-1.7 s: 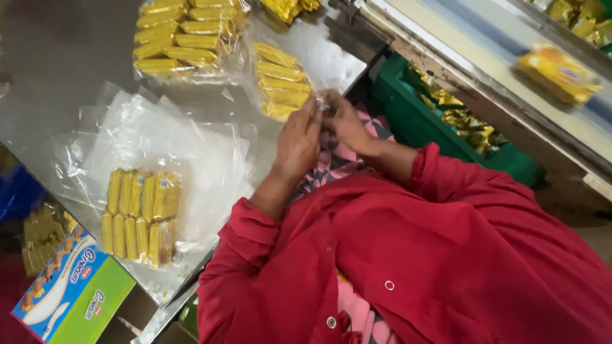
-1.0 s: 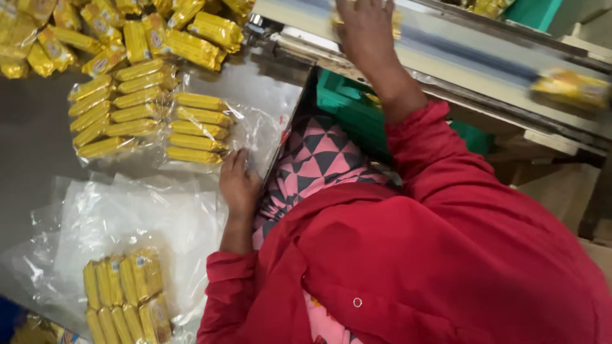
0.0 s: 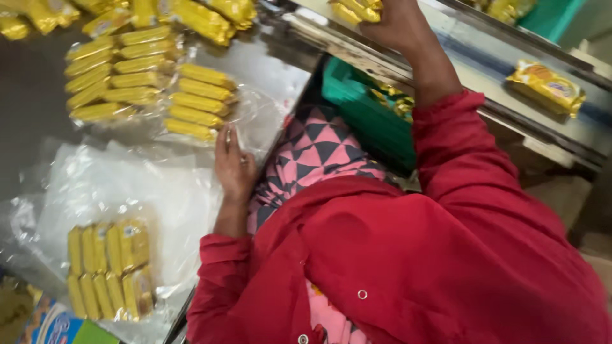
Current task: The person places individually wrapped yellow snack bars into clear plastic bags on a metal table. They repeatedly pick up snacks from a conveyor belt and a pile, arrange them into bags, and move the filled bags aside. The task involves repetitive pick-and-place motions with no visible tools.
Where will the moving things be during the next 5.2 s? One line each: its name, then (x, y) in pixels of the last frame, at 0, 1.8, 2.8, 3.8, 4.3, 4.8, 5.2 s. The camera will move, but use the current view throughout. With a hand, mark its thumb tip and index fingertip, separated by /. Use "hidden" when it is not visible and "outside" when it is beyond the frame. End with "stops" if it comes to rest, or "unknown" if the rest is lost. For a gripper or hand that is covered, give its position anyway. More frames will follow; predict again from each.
clear plastic bag: (218, 107) (211, 105) hidden (95, 80) stops
clear plastic bag: hidden hidden (159, 184) (175, 140) (186, 140) (182, 150) (181, 157)
bunch of yellow snack bars: (356, 10) (238, 100) hidden hidden hidden hidden hidden
bunch of yellow snack bars: hidden hidden hidden hidden hidden outside (219, 134)
left hand: (242, 155)/(232, 128) (254, 157)/(238, 132) (189, 194)/(189, 193) (210, 150)/(207, 147) (223, 151)/(228, 150) (235, 150)/(229, 159) (227, 167)/(216, 152)
right hand: (358, 31)/outside (306, 108)/(284, 80) (211, 100)/(189, 86) unknown

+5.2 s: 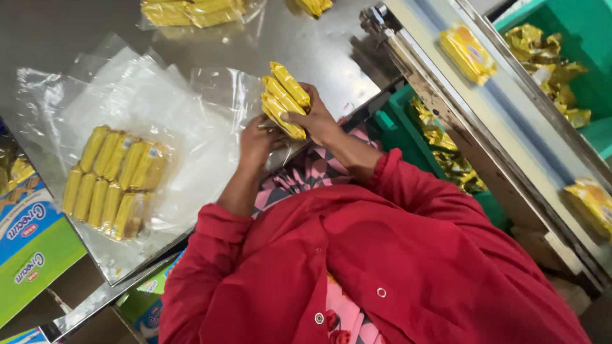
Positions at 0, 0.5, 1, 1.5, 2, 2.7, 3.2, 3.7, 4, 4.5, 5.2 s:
clear plastic bag: (234, 105) (233, 109) (239, 106) (279, 70) (301, 64) (306, 66) (293, 55) (274, 76) (269, 74) (277, 81) (278, 82)
bunch of yellow snack bars: (285, 100) (304, 120) (251, 119) (289, 63) (299, 60) (308, 68) (297, 57) (282, 59) (278, 55) (285, 56) (287, 58)
bunch of yellow snack bars: hidden hidden hidden hidden hidden (442, 26) (303, 111) (272, 93) (251, 81) (258, 80) (259, 82)
left hand: (270, 134)/(266, 116) (264, 143)/(253, 117) (263, 130)/(266, 114) (284, 128)/(286, 110) (300, 113)/(296, 113) (303, 118)/(309, 101) (282, 114)/(276, 84) (305, 130)/(316, 107) (289, 126)/(293, 100) stops
right hand: (284, 119)/(293, 84) (313, 131)/(299, 102) (275, 143)/(260, 114) (300, 98)/(312, 84) (310, 97)/(324, 83) (436, 52)/(455, 23) (311, 113)/(313, 96) (310, 100)/(299, 92) (296, 120)/(295, 112) (431, 81)/(455, 49) (483, 82)/(516, 43)

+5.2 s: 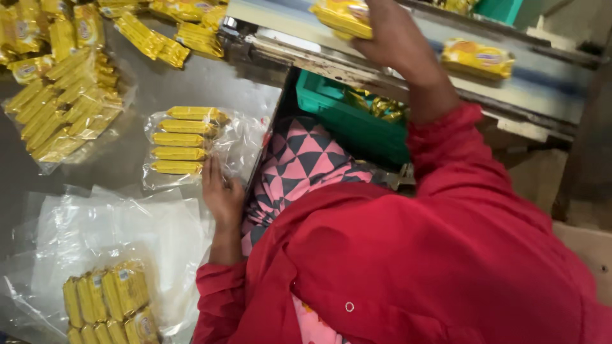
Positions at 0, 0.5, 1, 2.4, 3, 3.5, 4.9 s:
clear plastic bag: (201, 143) (200, 152) (186, 151) (190, 150) (136, 195) (34, 177) (34, 177)
clear plastic bag: hidden hidden hidden hidden hidden (149, 243) (136, 240)
bunch of yellow snack bars: (187, 125) (192, 132) (176, 130) (169, 136) (145, 152) hidden hidden
bunch of yellow snack bars: (178, 161) (180, 165) (176, 165) (182, 169) (165, 182) hidden hidden
bunch of yellow snack bars: (342, 17) (274, 44) (230, 135) (221, 131) (200, 139) hidden hidden
bunch of yellow snack bars: hidden hidden hidden (286, 76) (218, 169) hidden hidden
left hand: (228, 179)/(216, 156) (228, 174)/(210, 159) (251, 175)/(248, 152) (238, 174)/(220, 153) (243, 188)/(235, 164) (172, 253)/(160, 255) (145, 242)/(143, 249)
right hand: (356, 43)/outside (296, 75)/(282, 30) (237, 145)/(240, 119) (302, 98)/(290, 59) (243, 168)/(231, 148) (154, 112)/(144, 97) (211, 137)/(199, 123)

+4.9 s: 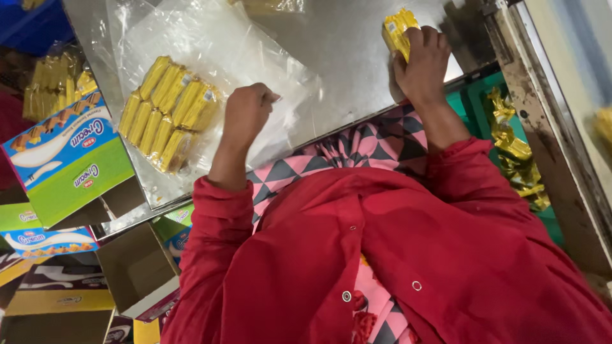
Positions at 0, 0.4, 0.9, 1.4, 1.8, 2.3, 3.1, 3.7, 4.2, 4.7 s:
clear plastic bag: (273, 86) (316, 54) (323, 41) (316, 56) (345, 44) (345, 36) (349, 38) (353, 34) (368, 26) (379, 35)
bunch of yellow snack bars: (402, 33) (399, 26) outside (521, 29) (449, 43) (396, 52) (356, 39) (363, 27) (371, 20) (382, 30)
left hand: (279, 95)/(269, 98) (341, 85)/(340, 81) (347, 80)/(349, 85) (346, 89)/(340, 86) (370, 78)/(373, 66) (347, 57)/(344, 40) (346, 86)/(348, 60) (350, 98)/(357, 77) (361, 84)/(358, 73) (354, 92)/(366, 66)
right hand: (399, 58)/(408, 37) (396, 60)/(406, 30) outside unknown

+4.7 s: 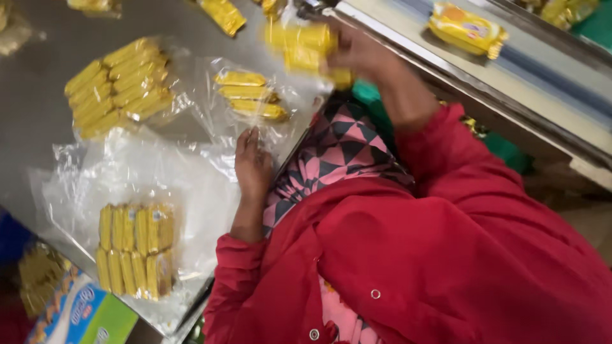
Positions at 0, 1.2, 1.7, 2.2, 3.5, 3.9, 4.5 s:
clear plastic bag: (249, 100) (243, 103) (243, 104) (239, 103) (244, 104) (240, 102) (225, 111)
bunch of yellow snack bars: (249, 96) (235, 83) (232, 84) (231, 86) (219, 83) (214, 85) (197, 96)
bunch of yellow snack bars: (306, 50) (224, 116) (222, 117) (220, 118) (217, 119) (213, 121) (196, 127)
bunch of yellow snack bars: hidden hidden outside hidden (267, 106) (264, 107) (247, 110)
bunch of yellow snack bars: hidden hidden hidden hidden hidden (390, 19) (276, 146)
left hand: (261, 150)/(255, 127) (266, 149)/(262, 125) (266, 150)/(260, 124) (266, 154)/(254, 128) (273, 158)/(264, 136) stops

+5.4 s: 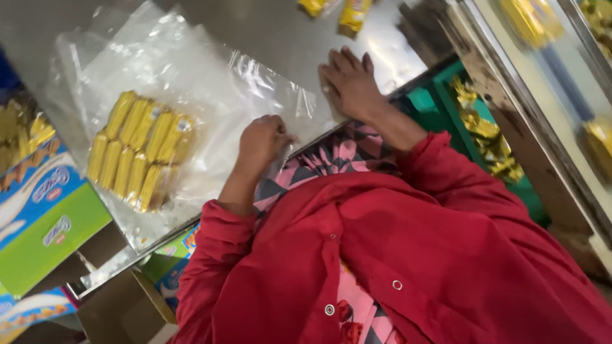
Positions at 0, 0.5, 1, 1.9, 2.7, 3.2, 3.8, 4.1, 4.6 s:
clear plastic bag: (270, 96) (277, 81) (270, 81) (276, 84) (275, 87) (267, 85) (273, 94) (277, 56) (289, 48)
bunch of yellow snack bars: hidden hidden (521, 36) outside (368, 45) (320, 85) (296, 107) (301, 64) (305, 51)
left hand: (289, 135)/(282, 125) (309, 105)/(300, 107) (302, 106)/(304, 103) (319, 112)/(304, 117) (311, 109)/(302, 110) (282, 108)/(276, 95) (297, 116)/(286, 82) (300, 114)/(299, 92) (314, 111)/(310, 84)
right hand: (327, 90)/(320, 65) (441, 62)/(462, 23) (501, 46)/(523, 33) outside (362, 75)/(383, 28) (324, 109)/(330, 71) (314, 125)/(307, 91) (316, 92)/(323, 64) (349, 2)/outside

